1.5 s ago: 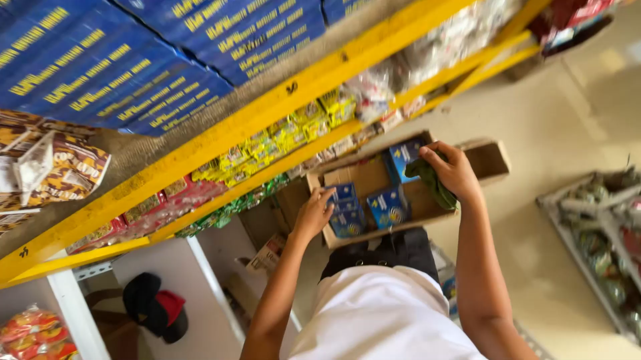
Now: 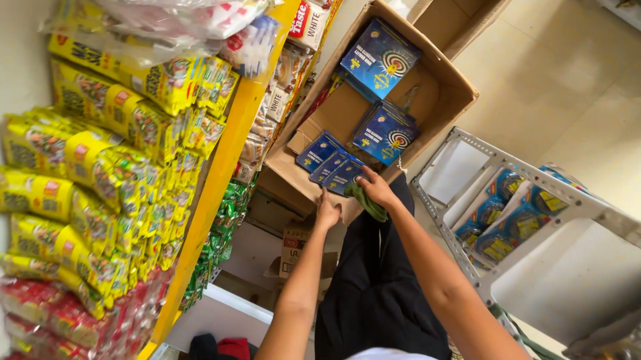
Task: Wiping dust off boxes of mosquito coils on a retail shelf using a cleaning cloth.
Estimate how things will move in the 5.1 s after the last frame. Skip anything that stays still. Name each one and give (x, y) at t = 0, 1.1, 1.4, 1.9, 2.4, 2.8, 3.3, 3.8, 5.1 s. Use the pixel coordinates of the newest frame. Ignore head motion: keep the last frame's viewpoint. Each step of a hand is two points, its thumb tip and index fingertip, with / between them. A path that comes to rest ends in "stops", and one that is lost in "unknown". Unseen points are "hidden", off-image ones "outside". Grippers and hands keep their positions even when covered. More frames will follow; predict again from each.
green cleaning cloth: (369, 202) (363, 192) (372, 200) (391, 216) (311, 267) (292, 286) (261, 356) outside outside
blue mosquito coil box: (347, 178) (347, 177) (359, 185) (353, 210) (355, 236) (339, 254) (331, 252) (326, 240) (327, 247)
left hand: (340, 204)/(324, 188) (337, 190)/(333, 179) (339, 200)/(332, 180) (351, 226)/(340, 209) (346, 258)/(339, 235) (324, 305)/(317, 285) (315, 326)/(312, 316) (311, 328)/(309, 313) outside/(320, 349)
right hand: (354, 179)/(359, 166) (351, 176)/(357, 158) (356, 189)/(357, 179) (363, 203)/(361, 191) (304, 247)/(313, 251) (289, 280)/(293, 267) (255, 357)/(255, 340) outside outside

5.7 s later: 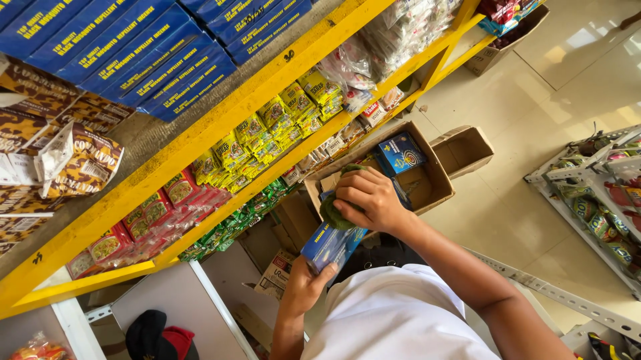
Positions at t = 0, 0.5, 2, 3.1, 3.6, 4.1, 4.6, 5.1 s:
green cleaning cloth: (337, 208) (310, 243) (287, 265) (276, 264) (323, 205) (320, 220) (329, 200) (310, 191)
blue mosquito coil box: (343, 232) (342, 223) (333, 228) (335, 224) (330, 234) (337, 232) (317, 210) (332, 219)
left hand: (334, 268)/(337, 260) (337, 268)/(338, 258) (329, 276)/(327, 260) (332, 272)/(332, 258) (328, 273)/(329, 259) (332, 273)/(335, 255) (303, 244)/(313, 215) (300, 241)/(315, 211)
right hand: (334, 201)/(337, 195) (308, 250)/(310, 233) (288, 280)/(283, 262) (271, 277)/(277, 265) (322, 208)/(320, 201) (321, 218)/(321, 211) (332, 205)/(330, 173) (311, 198)/(310, 168)

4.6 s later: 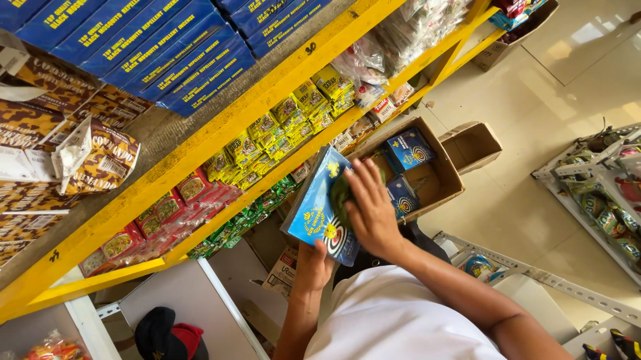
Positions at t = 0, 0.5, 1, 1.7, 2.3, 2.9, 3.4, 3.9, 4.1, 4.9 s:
green cleaning cloth: (345, 197) (325, 188) (313, 210) (310, 217) (318, 208) (321, 218) (324, 188) (324, 233) (342, 220) (372, 218)
blue mosquito coil box: (329, 207) (343, 216) (333, 196) (336, 200) (329, 205) (330, 204) (329, 218) (320, 205) (319, 202) (323, 190)
left hand: (316, 242)/(324, 212) (311, 239)/(326, 209) (292, 234)/(319, 206) (298, 235)/(313, 212) (287, 240)/(314, 210) (288, 240)/(317, 212) (290, 241)/(318, 213) (277, 221)/(309, 206) (289, 221)/(311, 198) (340, 222)/(320, 211)
right hand: (347, 202)/(345, 170) (325, 195)/(324, 165) (319, 232)/(311, 218) (309, 235)/(307, 220) (322, 224)/(319, 208) (328, 235)/(323, 220) (327, 210)/(324, 183) (330, 253)/(314, 232) (341, 238)/(333, 206) (372, 192)/(361, 197)

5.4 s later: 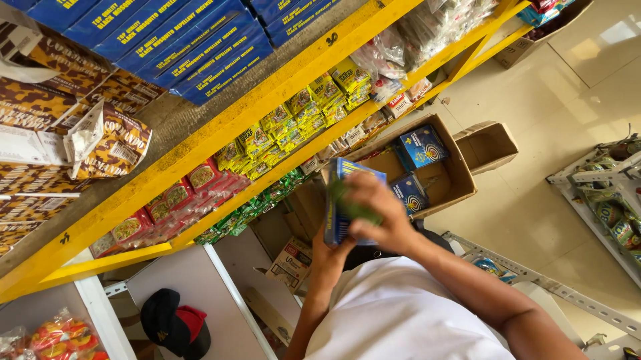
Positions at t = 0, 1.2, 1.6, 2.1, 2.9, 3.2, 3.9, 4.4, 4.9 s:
green cleaning cloth: (351, 203) (343, 178) (329, 211) (363, 187) (331, 235) (345, 203) (379, 163) (340, 221) (337, 239)
blue mosquito coil box: (354, 202) (354, 211) (343, 213) (361, 223) (367, 200) (357, 211) (365, 209) stops
left hand: (351, 231)/(348, 217) (349, 249)/(343, 216) (348, 251)/(345, 236) (367, 266)/(358, 219) (353, 271)/(349, 248) (356, 246)/(353, 221) (360, 251)/(358, 208) (357, 255)/(354, 233) (360, 261)/(350, 228)
right hand: (351, 228)/(347, 198) (343, 196)/(343, 186) (334, 232)/(329, 216) (355, 196)/(355, 178) (333, 261)/(329, 242) (347, 217)/(347, 197) (375, 176)/(378, 169) (347, 241)/(346, 223) (343, 259)/(344, 241)

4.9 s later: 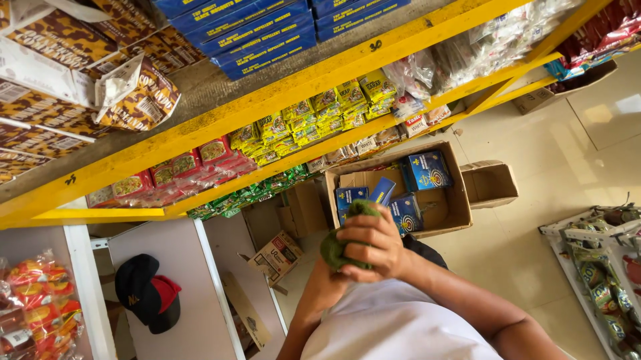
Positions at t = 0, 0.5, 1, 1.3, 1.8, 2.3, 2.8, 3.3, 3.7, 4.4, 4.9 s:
green cleaning cloth: (339, 245) (379, 192) (366, 231) (341, 247) (362, 222) (360, 223) (351, 237) (395, 200) (383, 222) (411, 200) (368, 231)
blue mosquito coil box: (367, 218) (356, 229) (383, 231) (378, 220) (364, 228) (365, 228) (373, 220) (368, 234) (375, 252) (380, 235) (381, 223)
left hand: (354, 271)/(351, 237) (350, 270)/(354, 226) (366, 277)/(372, 256) (363, 268)/(364, 247) (359, 268)/(360, 241) (358, 264)/(360, 248) (361, 265)/(361, 234) (363, 272)/(366, 229) (368, 296)/(380, 248) (366, 268)/(372, 247) (366, 266)/(366, 244)
right hand: (341, 265)/(344, 248) (384, 191)/(385, 180) (356, 234)/(365, 223) (336, 262)/(345, 248) (358, 248)/(349, 233) (359, 242)/(357, 228) (350, 256)/(353, 237) (400, 193)/(395, 182) (379, 225)/(385, 215) (404, 211)/(407, 197) (367, 248)/(369, 227)

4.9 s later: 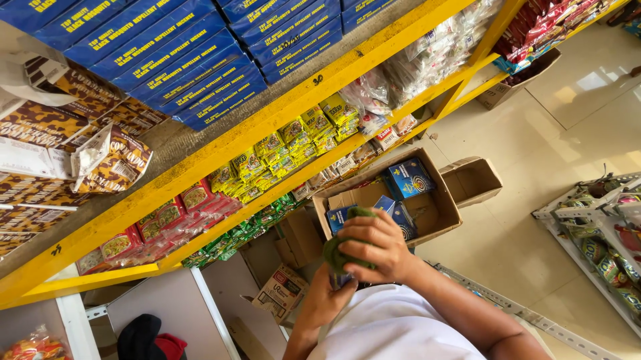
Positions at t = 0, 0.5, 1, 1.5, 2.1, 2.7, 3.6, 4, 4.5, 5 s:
green cleaning cloth: (340, 249) (370, 209) (324, 268) (355, 228) (354, 213) (319, 256) (320, 255) (336, 202) (328, 211) (326, 234)
blue mosquito coil box: (361, 240) (347, 251) (373, 240) (351, 253) (350, 252) (332, 226) (341, 220) (327, 231) (323, 229) (352, 223)
left hand: (353, 285)/(350, 263) (347, 289)/(347, 253) (348, 294)/(351, 282) (342, 290)/(344, 245) (342, 278)/(344, 245) (282, 273)/(294, 221) (299, 256)/(317, 228) (287, 267)/(301, 221) (280, 267)/(295, 220) (308, 258)/(334, 231)
right hand: (342, 266)/(340, 246) (369, 201)/(370, 188) (320, 275)/(320, 261) (354, 230)/(354, 213) (349, 213)/(352, 197) (324, 284)/(311, 249) (324, 264)/(317, 255) (340, 208)/(333, 192) (334, 213)/(321, 195) (328, 245)/(317, 218)

